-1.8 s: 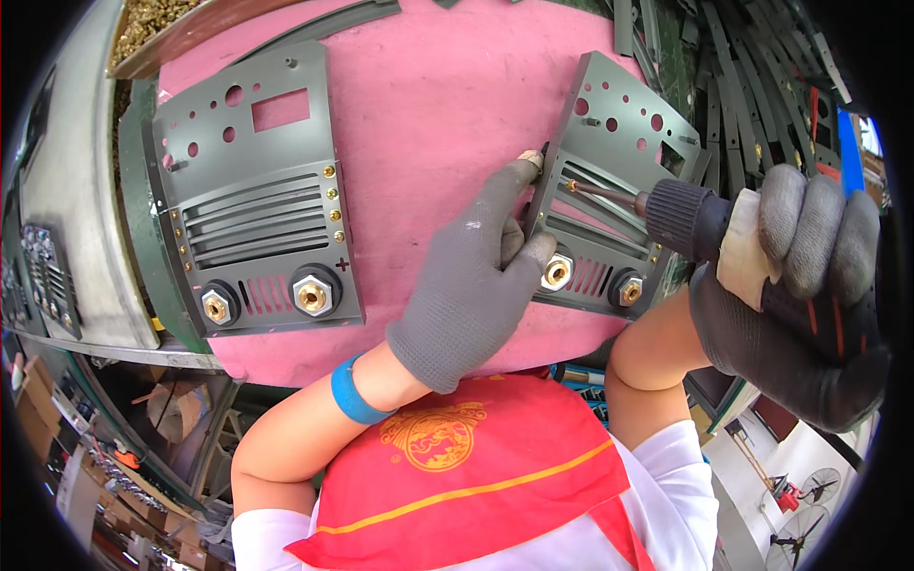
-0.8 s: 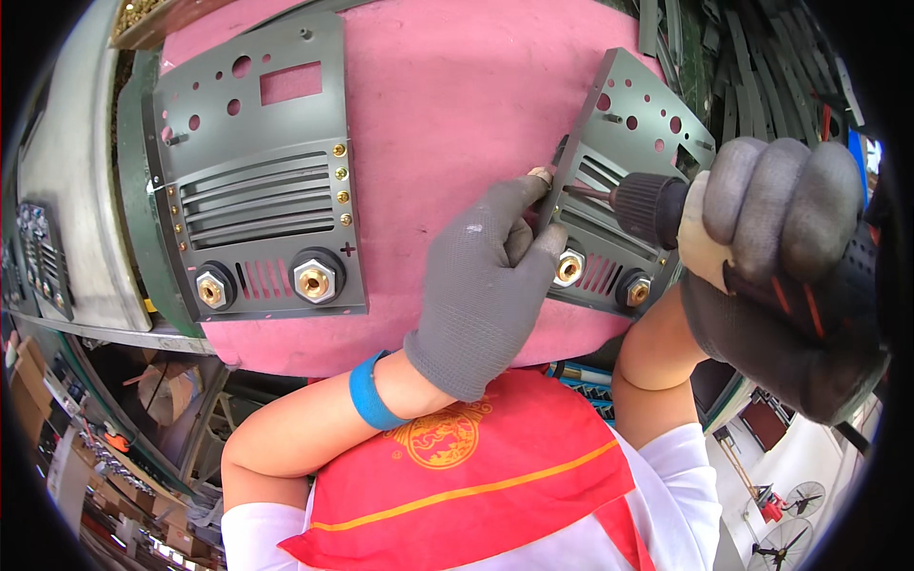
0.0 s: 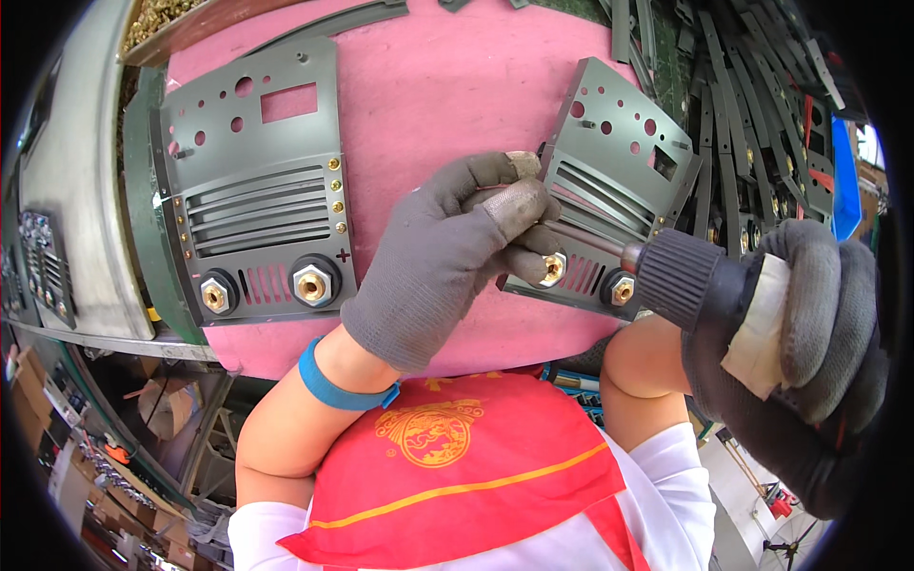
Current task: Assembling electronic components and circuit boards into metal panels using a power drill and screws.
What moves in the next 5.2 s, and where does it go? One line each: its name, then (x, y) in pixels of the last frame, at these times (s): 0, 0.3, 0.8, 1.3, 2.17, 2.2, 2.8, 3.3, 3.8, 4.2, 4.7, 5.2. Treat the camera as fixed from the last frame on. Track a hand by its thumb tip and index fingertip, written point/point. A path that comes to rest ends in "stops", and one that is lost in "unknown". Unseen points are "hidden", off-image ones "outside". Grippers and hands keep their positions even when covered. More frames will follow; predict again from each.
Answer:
orange and black power drill: (757, 314) (741, 307) (747, 315) (752, 308) (740, 219) (734, 216) (828, 321) hidden hidden (781, 317) (751, 328) (781, 253)
small brass screw: hidden hidden (537, 216) (549, 207) (552, 162) (550, 160) hidden hidden hidden hidden hidden hidden
small brass screw: hidden hidden hidden hidden hidden hidden hidden hidden hidden (538, 186) (555, 207) (666, 129)
left hand: (519, 181)/(530, 166) (523, 174)/(538, 185) (516, 172)/(538, 187) (515, 163)/(541, 180) (534, 216)/(526, 163) (532, 214)/(525, 165) (479, 262)/(477, 146) outside outside (522, 152)/(537, 144) (527, 174)/(557, 162) (549, 213)/(523, 137)
right hand: (803, 329)/(831, 374) (753, 275)/(788, 327) (828, 459)/(822, 434) (824, 415)/(822, 375) (792, 266)/(747, 204) (795, 268)/(749, 202) (798, 449)/(813, 290) (847, 348)/(813, 245) (861, 336)/(821, 222) unknown

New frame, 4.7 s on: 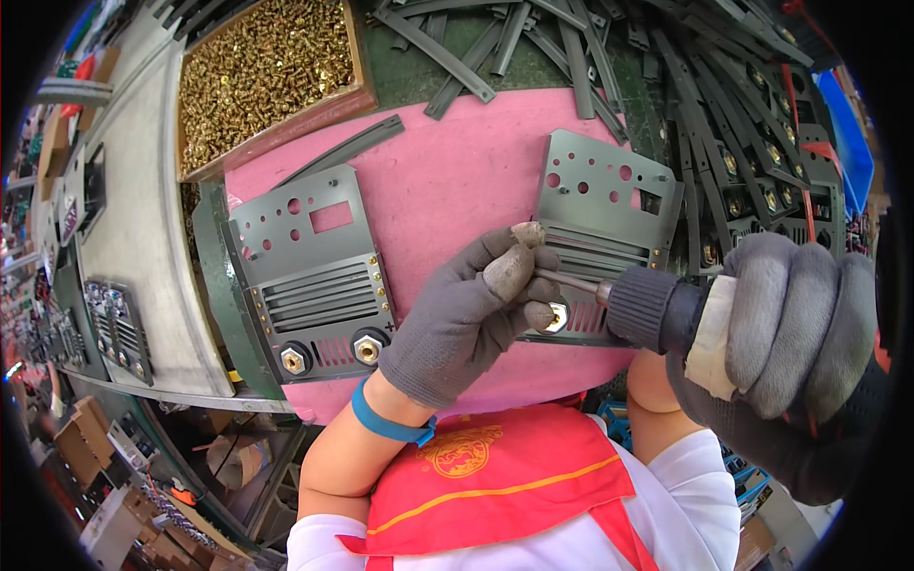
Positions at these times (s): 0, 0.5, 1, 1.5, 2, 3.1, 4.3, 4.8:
orange and black power drill: (728, 335) (724, 241) (688, 212) (706, 232) hidden hidden hidden hidden
gray vented metal panel: (311, 278) (311, 278) (311, 278) (311, 278) (311, 278) (297, 370) (262, 371) (268, 368)
gray vented metal panel: (600, 243) (600, 243) (600, 243) (600, 243) (600, 243) (574, 241) (409, 354) (409, 354)
small brass screw: (534, 270) (556, 215) (510, 217) hidden hidden hidden hidden hidden
left hand: (503, 251)/(534, 231) (541, 271)/(514, 209) (536, 261)/(524, 213) (550, 249)/(532, 199) (512, 332)/(491, 265) (237, 359)/(229, 331) (368, 358)/(314, 304) (387, 328)/(352, 278)
right hand: (771, 523)/(804, 411) (795, 367)/(782, 262) (778, 255)/(685, 168) (687, 247)/(646, 187) (872, 322)/(872, 296) (522, 262)/(497, 239) (170, 73)/(172, 59) outside

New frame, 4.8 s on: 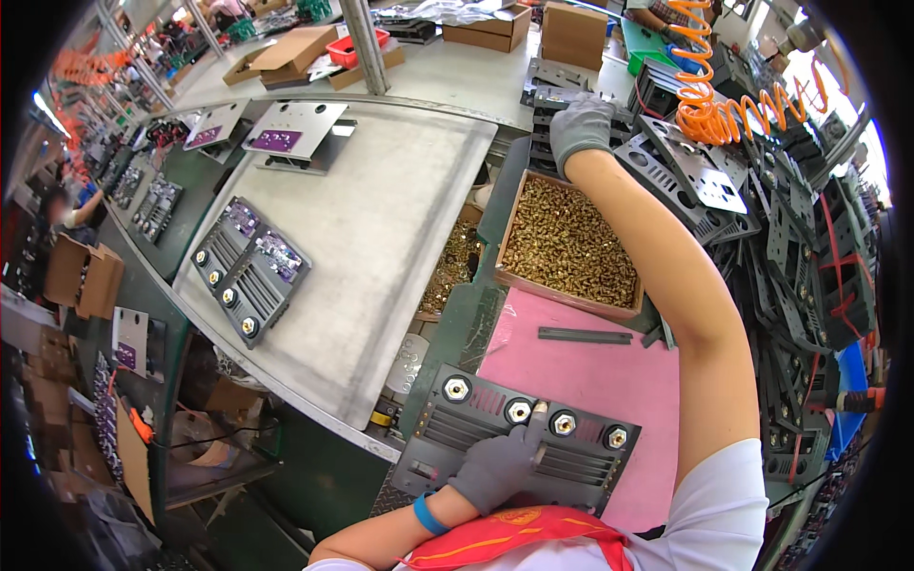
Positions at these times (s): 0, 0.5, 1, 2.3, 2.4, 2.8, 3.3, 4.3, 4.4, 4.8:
gray vented metal panel: hidden (560, 60) (620, 490) (640, 491) stops
gray vented metal panel: hidden (563, 42) (607, 501) (651, 492) (658, 489) (693, 397) (692, 383) stops
gray vented metal panel: hidden hidden hidden hidden hidden hidden hidden (443, 435) (481, 463) (498, 364)
gray vented metal panel: hidden hidden hidden hidden hidden hidden hidden hidden (466, 441) (484, 372)
left hand: (540, 449)/(539, 406) (540, 446)/(537, 400) (581, 469)/(588, 435) (401, 418)/(399, 395) (402, 417)/(401, 394) (407, 418)/(412, 391) (418, 422)/(420, 398) (327, 365)/(395, 353) (374, 402)/(410, 380) (434, 364)/(444, 358)
right hand: (566, 118)/(567, 115) (616, 98)/(615, 83) (700, 481)/(696, 480) (676, 446)/(678, 440) (689, 440)/(689, 434) (706, 340)/(706, 331) (575, 151)/(577, 149) (591, 391)/(582, 378) (567, 416)/(555, 406) (544, 301)/(541, 277)

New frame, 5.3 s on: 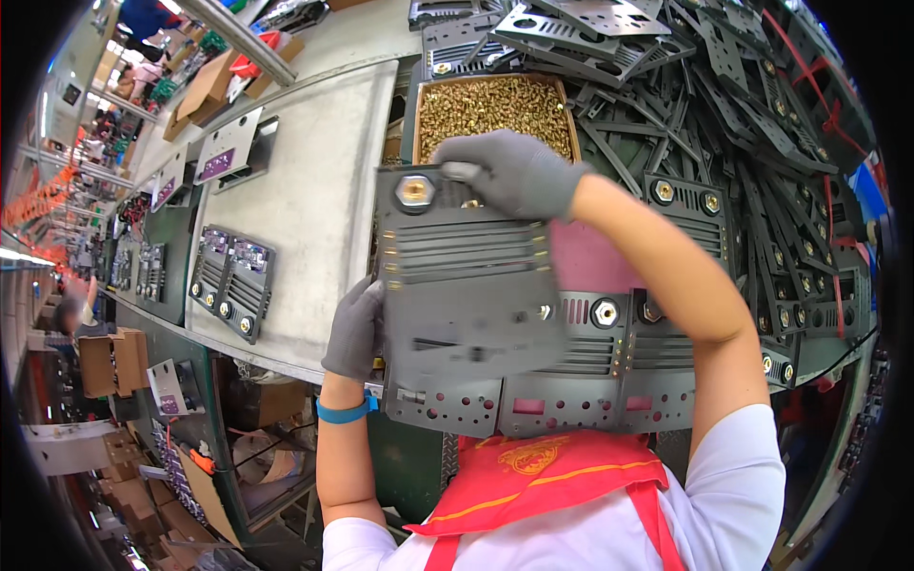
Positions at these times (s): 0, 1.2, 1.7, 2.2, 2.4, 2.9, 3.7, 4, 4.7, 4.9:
gray vented metal panel: (688, 228) (684, 245) stops
gray vented metal panel: (468, 271) (567, 269) stops
gray vented metal panel: (428, 293) (452, 255) (448, 261) stops
purple circuit board sheet: hidden hidden hidden hidden hidden (176, 470) (164, 468) (163, 510) (413, 346) (362, 306)
purple circuit board sheet: hidden hidden hidden hidden hidden hidden (162, 456) (157, 481) (476, 489) (556, 409)
left hand: (387, 297)/(394, 283) (382, 285)/(377, 268) (330, 440)/(311, 423) (250, 524)/(249, 516) (227, 511)/(239, 501) (228, 517)/(228, 515) (223, 506)/(225, 498) (248, 519)/(243, 504) (375, 443)/(398, 391) (349, 394)/(377, 340)
right hand: (455, 170)/(448, 166) (730, 243)/(725, 217) (734, 195)/(742, 175) unknown

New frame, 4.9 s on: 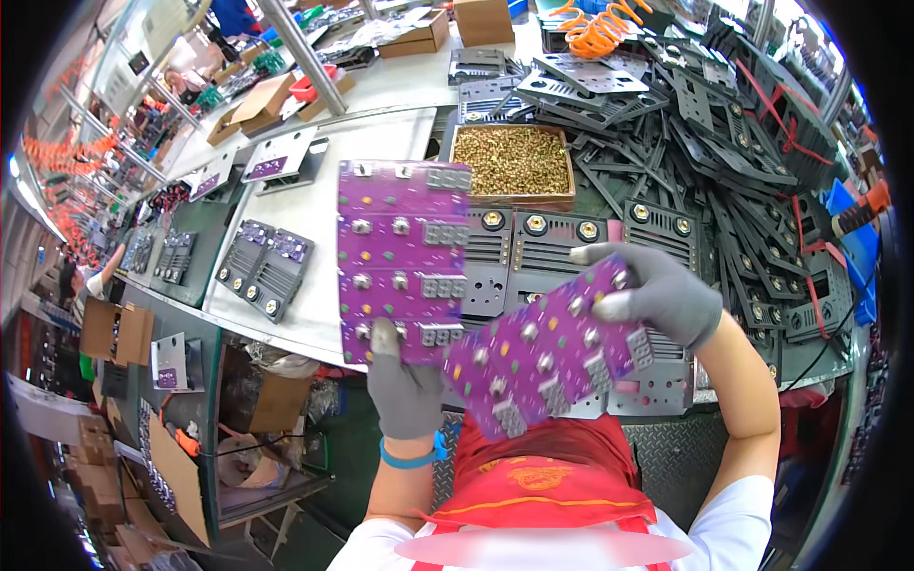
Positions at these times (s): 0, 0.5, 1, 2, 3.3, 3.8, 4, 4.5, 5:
purple circuit board sheet: (403, 260) (467, 279) (607, 389) (645, 394) (593, 432) (539, 390) (523, 401) (504, 447) (444, 396)
purple circuit board sheet: (550, 347) (548, 174) (555, 182) stops
left hand: (382, 325)/(408, 292) (420, 338)/(437, 309) (581, 385)/(606, 351) (630, 419)/(610, 390) (614, 436)/(611, 381) (550, 375)/(511, 335) (538, 390)/(504, 350) (505, 399)/(497, 359) (450, 379)/(432, 356)
right hand: (602, 310)/(584, 249) (598, 173)/(600, 166) (656, 401)/(629, 341) (660, 410)/(661, 383) (640, 419)/(626, 392) (678, 286)/(673, 256) (676, 299)/(673, 262) (562, 410)/(542, 383) (593, 297)/(579, 268)

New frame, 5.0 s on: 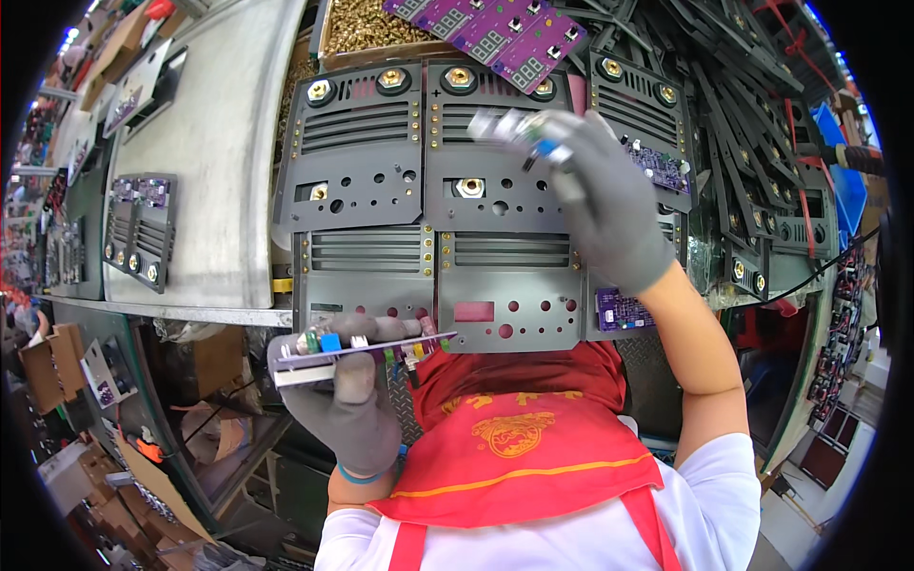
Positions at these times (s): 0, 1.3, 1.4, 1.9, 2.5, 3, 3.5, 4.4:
purple circuit board sheet: (364, 350) (513, 318) (513, 318) (513, 318) (513, 318) (513, 318) (513, 318) hidden
purple circuit board sheet: (486, 31) (485, 23) (487, 19) (320, 128) (295, 277) (235, 347) (285, 340) (208, 383)
small purple circuit board: (521, 136) (503, 190) stops
small purple circuit board: hidden hidden hidden hidden hidden (323, 83) (251, 230) (251, 230)
left hand: (354, 360)/(322, 318) (352, 354)/(281, 268) (355, 351)/(288, 272) (264, 276)/(251, 219) (253, 344)/(219, 323) (160, 379)/(170, 358) (223, 384)/(216, 359) (163, 444)/(146, 409)
right hand: (563, 183)/(539, 139) (575, 56)/(591, 27) (559, 29)/(579, 12) (436, 129)/(439, 52) (310, 277)/(267, 248) (363, 114)/(344, 90) (330, 302)/(258, 237) (385, 295)/(356, 269)

